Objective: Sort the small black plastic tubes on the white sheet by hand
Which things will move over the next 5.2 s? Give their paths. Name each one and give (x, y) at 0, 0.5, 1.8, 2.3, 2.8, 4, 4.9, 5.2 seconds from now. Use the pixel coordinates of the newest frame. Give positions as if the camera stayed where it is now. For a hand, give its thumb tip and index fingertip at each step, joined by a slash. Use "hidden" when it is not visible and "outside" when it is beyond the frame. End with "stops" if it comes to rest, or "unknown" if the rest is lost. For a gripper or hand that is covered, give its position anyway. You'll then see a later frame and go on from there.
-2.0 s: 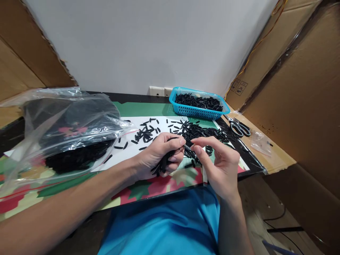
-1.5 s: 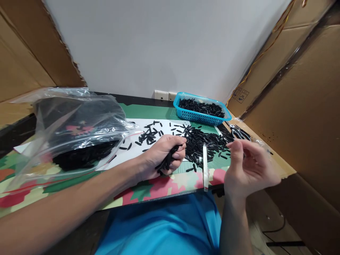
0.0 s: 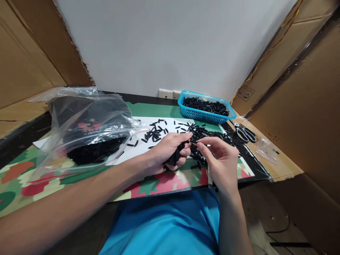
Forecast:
left hand: (196, 132)/(185, 146) (196, 133)/(185, 146) (195, 134)/(184, 147) (197, 136)/(185, 148) (199, 136)/(186, 149) (198, 136)/(184, 148) (190, 132)/(183, 144) (189, 132)/(181, 143)
right hand: (198, 143)/(197, 144) (197, 143)/(195, 144) (197, 144)/(195, 146) (198, 142)/(195, 148) (196, 144)/(194, 146) (200, 142)/(197, 148) (177, 156)/(174, 151) (178, 156)/(175, 151)

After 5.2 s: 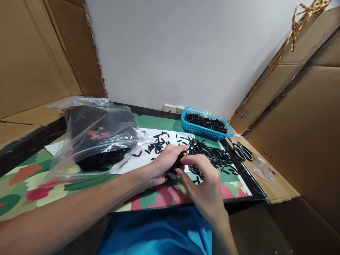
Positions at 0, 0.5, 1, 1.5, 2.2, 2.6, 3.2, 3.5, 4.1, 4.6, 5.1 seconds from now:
left hand: (193, 146)/(184, 156) (195, 148)/(187, 159) (201, 147)/(187, 160) (199, 150)/(186, 160) (198, 151)/(186, 160) (195, 150)/(184, 159) (196, 149)/(185, 159) (197, 149)/(185, 159) (196, 148)/(186, 158) (197, 151)/(188, 158) (198, 150)/(188, 160)
right hand: (182, 168)/(180, 164) (195, 161)/(193, 156) (198, 160)/(198, 153) (198, 156)/(195, 155) (195, 159)/(194, 158) (197, 157)/(197, 155) (197, 156)/(196, 157) (196, 157)/(194, 157) (203, 154)/(202, 144) (192, 160)/(188, 160) (199, 159)/(199, 157)

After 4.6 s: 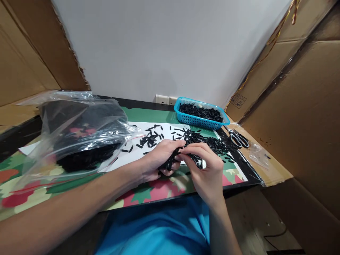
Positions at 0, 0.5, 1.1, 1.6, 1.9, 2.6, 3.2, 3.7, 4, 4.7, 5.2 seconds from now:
small black plastic tube: hidden (188, 149) (190, 147) (191, 147) (191, 147) (190, 149) (190, 150) (191, 148) (192, 147) (259, 113) hidden
right hand: (184, 153)/(179, 154) (192, 151)/(191, 149) (194, 151)/(195, 148) (195, 151)/(195, 149) (194, 150)/(196, 147) (193, 151)/(193, 150) (193, 154)/(193, 152) (195, 152)/(195, 148) (195, 152)/(195, 147) (204, 123)/(204, 114) (191, 154)/(186, 152)

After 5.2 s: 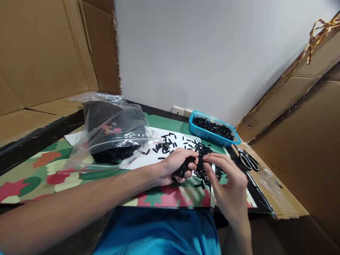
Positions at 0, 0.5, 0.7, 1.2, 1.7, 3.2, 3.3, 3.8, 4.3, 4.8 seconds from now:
bunch of small black plastic tubes: (183, 168) (183, 168) (183, 170) (184, 169) (184, 168) (192, 168) (190, 168) (190, 169) (191, 170) (193, 171)
left hand: (201, 154)/(195, 161) (202, 155)/(195, 162) (202, 159)/(193, 162) (206, 156)/(199, 165) (207, 155)/(199, 164) (212, 155)/(200, 166) (212, 155)/(200, 166) (211, 154)/(200, 166) (212, 156)/(201, 168) (218, 159)/(203, 169)
right hand: (206, 164)/(202, 161) (196, 165)/(195, 158) (197, 163)/(192, 161) (209, 163)/(208, 163) (210, 162)/(208, 162) (211, 161)/(210, 160) (210, 161)/(210, 160) (211, 160)/(209, 162) stops

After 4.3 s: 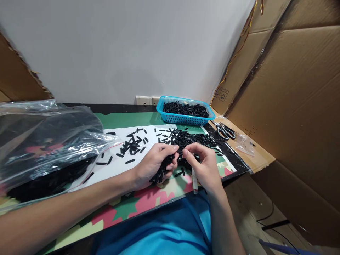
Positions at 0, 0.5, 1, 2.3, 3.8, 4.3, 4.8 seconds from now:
right hand: (183, 149)/(182, 155) (183, 152)/(180, 154) (181, 157)/(180, 154) (170, 162)/(166, 164) (170, 159)/(164, 155) (182, 155)/(179, 159) (181, 151)/(180, 154)

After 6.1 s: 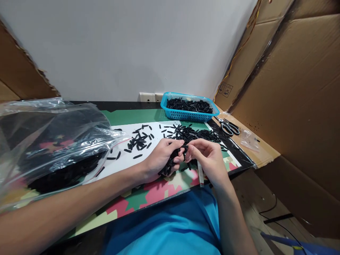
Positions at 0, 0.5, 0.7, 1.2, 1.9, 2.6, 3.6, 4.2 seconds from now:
left hand: (190, 140)/(180, 155) (189, 140)/(180, 154) (188, 140)/(180, 154) (188, 139)/(178, 154) (185, 140)/(177, 154) (178, 133)/(178, 151) (186, 133)/(177, 153) (189, 142)/(178, 156)
right hand: (187, 146)/(186, 149) (187, 148)/(187, 148) (187, 149)/(187, 148) (185, 150)/(185, 147) (209, 130)/(211, 126) (177, 158)/(175, 158) (186, 148)/(187, 148) (186, 148)/(188, 149)

